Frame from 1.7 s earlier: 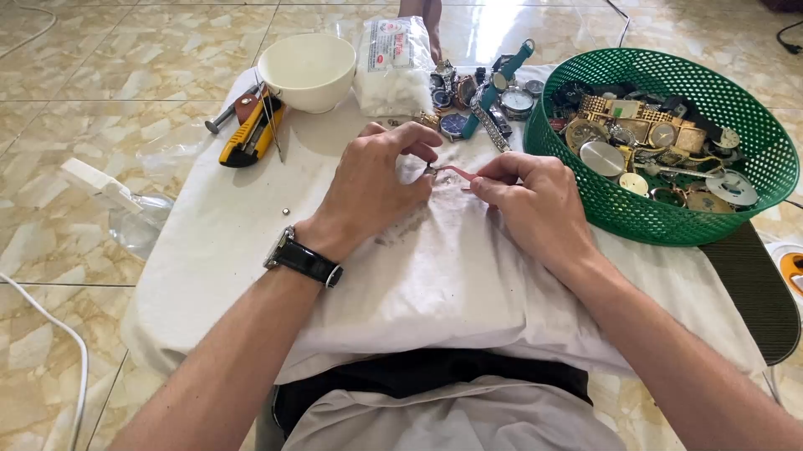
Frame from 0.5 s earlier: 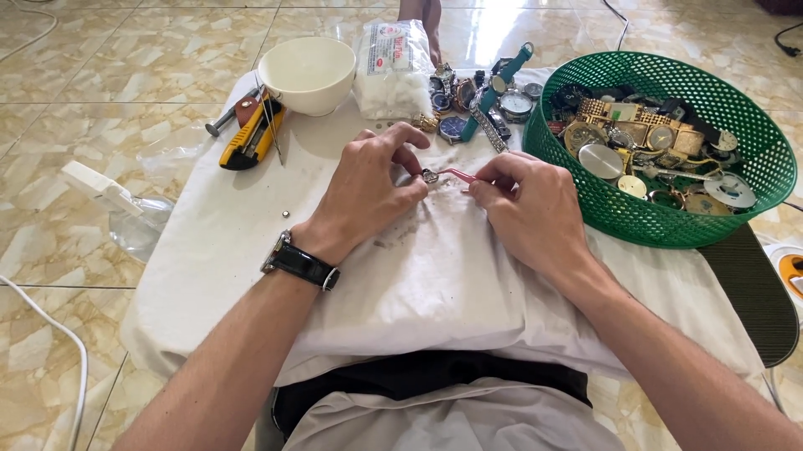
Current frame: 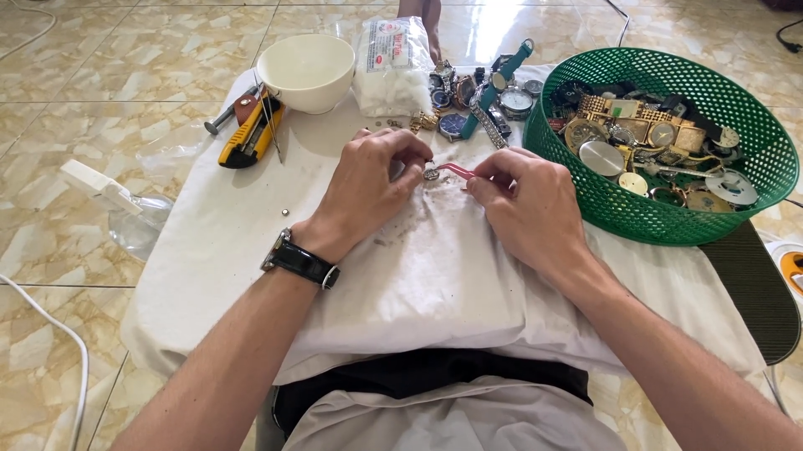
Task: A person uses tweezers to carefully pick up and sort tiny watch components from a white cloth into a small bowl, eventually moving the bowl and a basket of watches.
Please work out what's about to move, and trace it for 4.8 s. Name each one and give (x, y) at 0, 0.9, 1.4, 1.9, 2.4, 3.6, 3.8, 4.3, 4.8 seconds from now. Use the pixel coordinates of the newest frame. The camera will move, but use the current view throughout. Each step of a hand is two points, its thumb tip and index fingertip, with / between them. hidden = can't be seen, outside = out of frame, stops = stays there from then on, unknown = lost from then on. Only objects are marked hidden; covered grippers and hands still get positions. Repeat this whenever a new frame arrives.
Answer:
left hand: (419, 169)/(432, 159) (425, 166)/(429, 165) (424, 170)/(428, 165) (423, 168)/(428, 165) (428, 168)/(430, 163) (430, 178)/(434, 172) (432, 181)/(435, 172) (431, 181)/(431, 161) (426, 168)/(428, 164)

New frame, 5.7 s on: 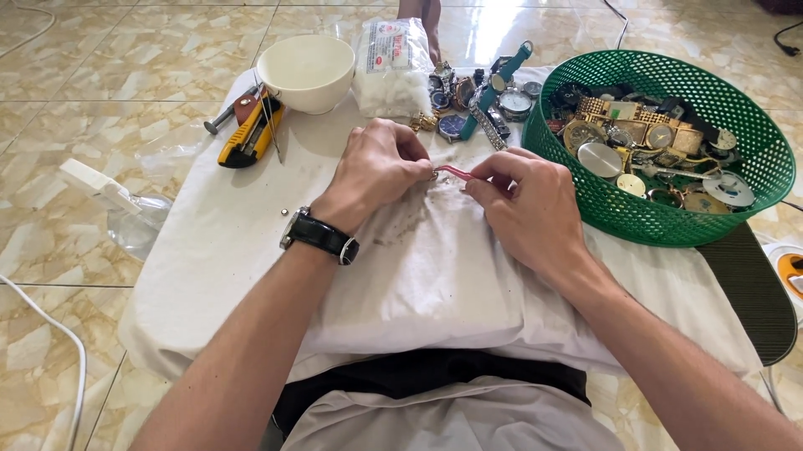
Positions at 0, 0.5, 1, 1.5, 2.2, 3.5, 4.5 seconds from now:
left hand: (433, 169)/(431, 167) (430, 170)/(428, 165) (424, 176)/(425, 167) (423, 180)/(428, 168) (429, 177)/(423, 174) (423, 176)/(430, 166) (447, 175)/(454, 170)

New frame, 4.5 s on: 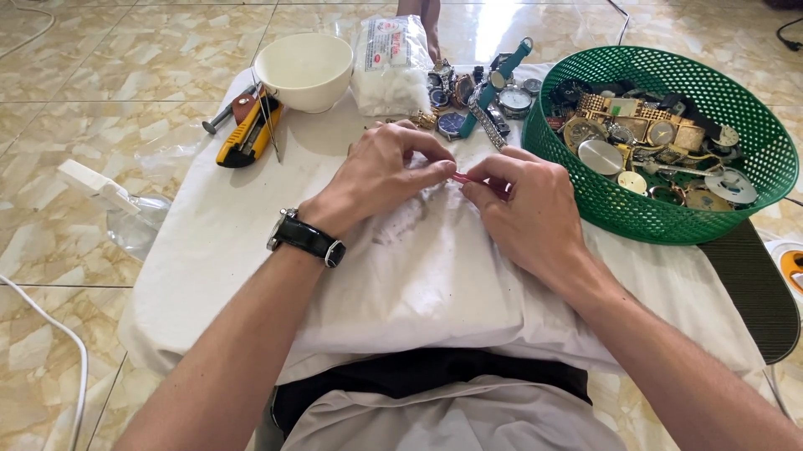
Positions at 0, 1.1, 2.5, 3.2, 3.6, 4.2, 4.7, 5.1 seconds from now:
left hand: (447, 174)/(454, 169) (422, 153)/(433, 139) (416, 155)/(436, 143) (435, 165)/(440, 155) (423, 173)/(438, 163) (427, 182)/(437, 156) (433, 179)/(425, 164) (437, 180)/(430, 165)

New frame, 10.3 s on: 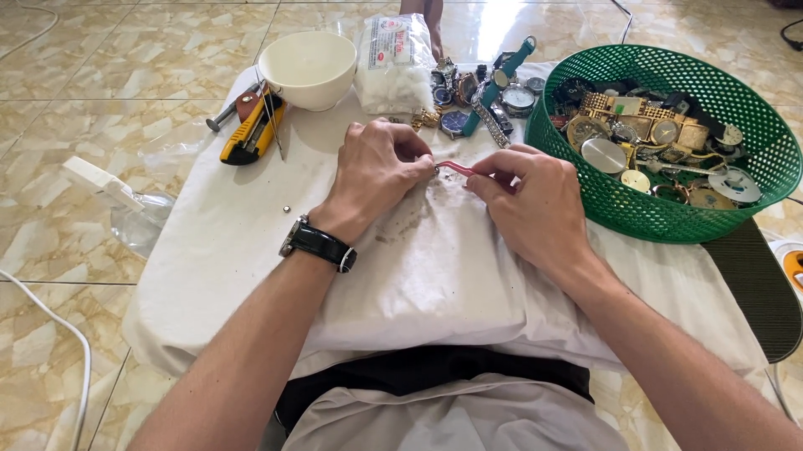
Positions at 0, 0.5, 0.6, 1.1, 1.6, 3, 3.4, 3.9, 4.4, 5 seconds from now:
left hand: (435, 166)/(432, 159) (418, 156)/(423, 152) (417, 166)/(422, 160) (421, 178)/(423, 171) (424, 173)/(425, 168) (434, 180)/(429, 165) (436, 179)/(431, 165) (435, 179)/(436, 162) (433, 176)/(431, 164) (428, 179)/(434, 164)

